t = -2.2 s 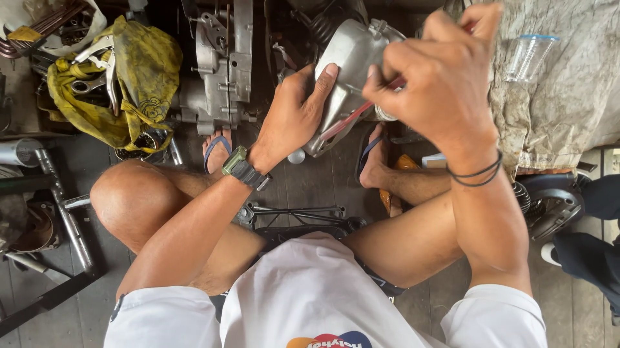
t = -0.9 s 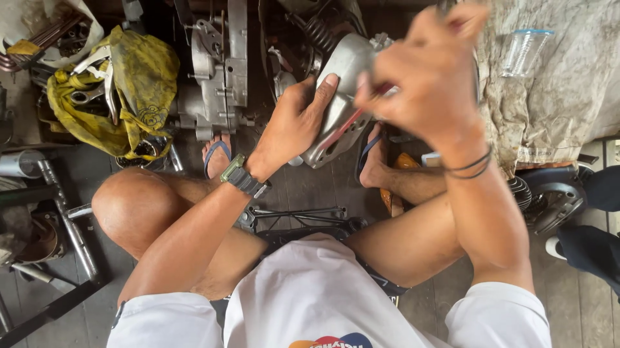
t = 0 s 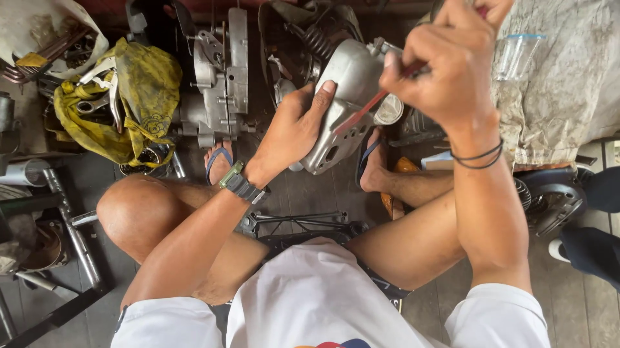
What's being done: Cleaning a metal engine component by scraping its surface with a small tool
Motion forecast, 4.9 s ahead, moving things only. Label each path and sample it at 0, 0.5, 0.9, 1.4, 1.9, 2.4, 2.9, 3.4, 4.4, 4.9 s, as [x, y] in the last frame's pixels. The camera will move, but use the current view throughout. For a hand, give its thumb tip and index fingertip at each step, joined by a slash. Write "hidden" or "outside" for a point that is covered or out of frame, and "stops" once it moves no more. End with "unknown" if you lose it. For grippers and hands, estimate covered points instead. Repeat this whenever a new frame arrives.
silver metal engine housing: [347, 99] [345, 101] [351, 98] [349, 86] [342, 80] [334, 70] [331, 62] [333, 63] [331, 59] [328, 59]
red toothbrush: [376, 100] [362, 111] [388, 90] [378, 97] [381, 98] [365, 107] [375, 98] [392, 84] [374, 101] [369, 107]
left hand: [330, 85]/[315, 117] [330, 86]/[328, 116] [329, 84]/[325, 116] [312, 73]/[334, 100] [294, 69]/[297, 108] [284, 73]/[290, 107] [279, 75]/[285, 107] [286, 80]/[311, 87] [288, 92]/[308, 90] [285, 95]/[302, 97]
right hand: [383, 47]/[416, 69] [365, 64]/[391, 84] [413, 31]/[442, 63] [404, 48]/[421, 69] [407, 52]/[424, 70] [393, 60]/[415, 94] [409, 58]/[419, 77] [435, 37]/[441, 62] [411, 51]/[419, 76] [401, 52]/[420, 88]

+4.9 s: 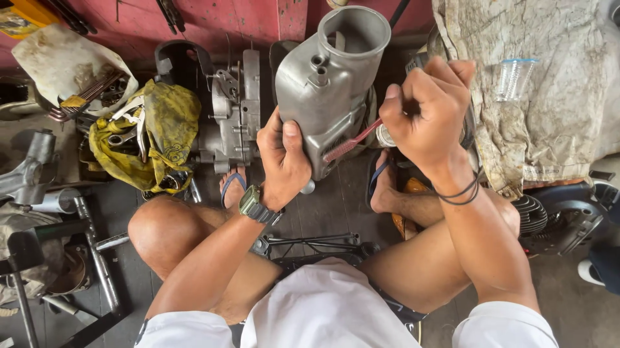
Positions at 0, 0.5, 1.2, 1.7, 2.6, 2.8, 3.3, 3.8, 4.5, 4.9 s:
silver metal engine housing: [326, 93] [332, 94] [341, 103] [347, 106] [340, 102] [335, 96] [330, 100] [327, 104] [335, 110] [335, 122]
red toothbrush: [366, 132] [376, 124] [376, 129] [376, 130] [374, 128] [384, 117] [389, 114] [389, 108] [383, 126] [372, 148]
left hand: [289, 125]/[305, 126] [295, 127]/[311, 122] [309, 136]/[307, 139] [315, 138]/[302, 144] [304, 135]/[298, 143] [296, 131]/[306, 131] [285, 112]/[293, 140] [282, 97]/[326, 108] [295, 94]/[300, 134] [303, 103]/[331, 128]
right hand: [392, 84]/[412, 113] [402, 75]/[411, 105] [400, 83]/[408, 105] [398, 77]/[397, 102] [402, 85]/[411, 109] [411, 72]/[412, 96] [419, 70]/[438, 97] [415, 65]/[432, 88] [402, 81]/[423, 98] [389, 99]/[409, 119]

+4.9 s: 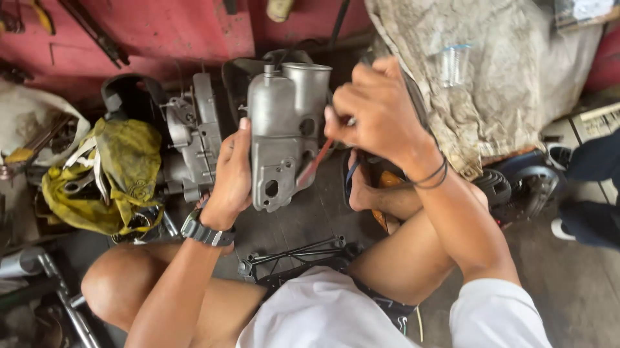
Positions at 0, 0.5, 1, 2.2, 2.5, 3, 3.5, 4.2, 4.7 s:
silver metal engine housing: [283, 133] [289, 140] [297, 137] [223, 103] [208, 99] [237, 119] [291, 201] [316, 245] [297, 248]
red toothbrush: [323, 153] [320, 158] [340, 129] [278, 121] [271, 130] [284, 153] [348, 252] [356, 293] [356, 291]
left hand: [247, 121]/[281, 140] [252, 123]/[289, 145] [258, 126]/[291, 142] [179, 118]/[218, 99] [162, 111]/[206, 90] [184, 124]/[239, 110] [235, 218]/[292, 208] [275, 268]/[318, 256] [247, 273]/[297, 254]
right hand: [328, 103]/[352, 119] [325, 113]/[345, 122] [358, 78]/[386, 93] [313, 162]/[292, 129] [309, 171]/[281, 141] [315, 193]/[291, 165] [373, 286]/[356, 267] [384, 323]/[367, 312] [379, 318]/[364, 306]

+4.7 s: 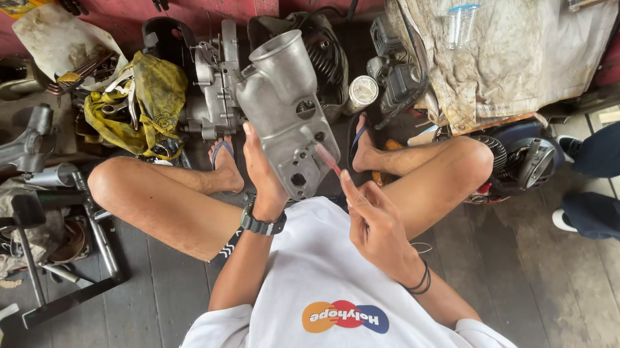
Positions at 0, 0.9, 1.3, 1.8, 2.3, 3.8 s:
silver metal engine housing: [287, 114] [301, 121] [299, 131] [290, 133] [300, 140] [265, 129]
red toothbrush: [334, 167] [335, 161] [327, 163] [328, 174] [330, 184] [300, 172]
left hand: [244, 122]/[288, 125] [265, 122]/[302, 136] [263, 136]/[304, 139] [250, 135]/[292, 145] [260, 146]/[291, 148] [237, 144]/[264, 130]
right hand: [353, 198]/[338, 174] [353, 194]/[340, 167] [346, 200]/[337, 167] [350, 208]/[335, 182] [355, 217]/[337, 192] [332, 209]/[315, 176]

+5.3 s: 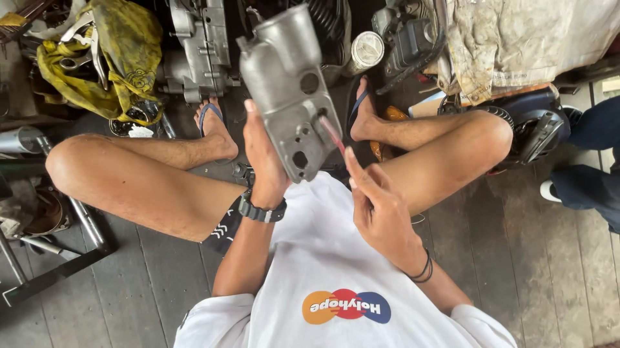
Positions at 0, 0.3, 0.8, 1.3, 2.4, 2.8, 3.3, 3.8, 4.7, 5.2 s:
silver metal engine housing: [291, 93] [289, 91] [306, 101] [280, 100] [249, 100] [315, 90] [314, 57] [311, 20] outside outside
red toothbrush: [338, 141] [337, 145] [344, 133] [334, 148] [316, 143] [357, 127] [362, 120] [356, 73] outside [343, 16]
left hand: [240, 104]/[283, 99] [244, 100]/[284, 96] [260, 106]/[304, 110] [242, 117]/[284, 119] [208, 98]/[250, 90] [270, 100]/[308, 111] [257, 61]/[294, 77] [245, 28]/[295, 50] outside outside/[268, 23]
right hand: [356, 180]/[346, 152] [356, 184]/[345, 156] [360, 172]/[351, 143] [354, 184]/[339, 157] [344, 179]/[326, 155] [375, 162]/[361, 133] [372, 160]/[365, 129] [373, 122]/[359, 84] outside outside

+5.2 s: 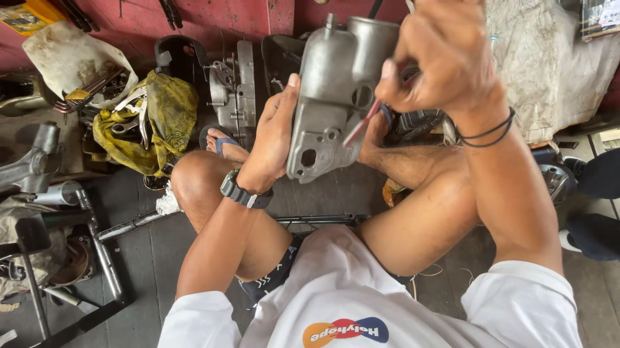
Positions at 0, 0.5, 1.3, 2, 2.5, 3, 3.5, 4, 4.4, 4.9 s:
silver metal engine housing: [335, 97] [333, 96] [321, 81] [318, 80] [317, 81] [310, 79] [310, 75] [301, 70] [288, 69] [276, 66]
red toothbrush: [371, 113] [367, 119] [361, 124] [386, 90] [387, 85] [377, 91] [365, 106] [344, 125] [355, 103] [351, 97]
left hand: [294, 78]/[310, 119] [291, 79]/[319, 110] [275, 71]/[317, 88] [272, 72]/[315, 81] [271, 71]/[316, 88] [264, 71]/[310, 86] [263, 72]/[308, 72] [257, 74]/[300, 77] [246, 76]/[285, 64] [238, 82]/[274, 71]
right hand: [382, 58]/[413, 63] [381, 64]/[404, 72] [370, 72]/[397, 84] [404, 34]/[430, 52] [405, 34]/[428, 52] [388, 40]/[410, 51] [373, 53]/[402, 65] [349, 73]/[374, 82] [367, 50]/[394, 61] [363, 46]/[390, 60]

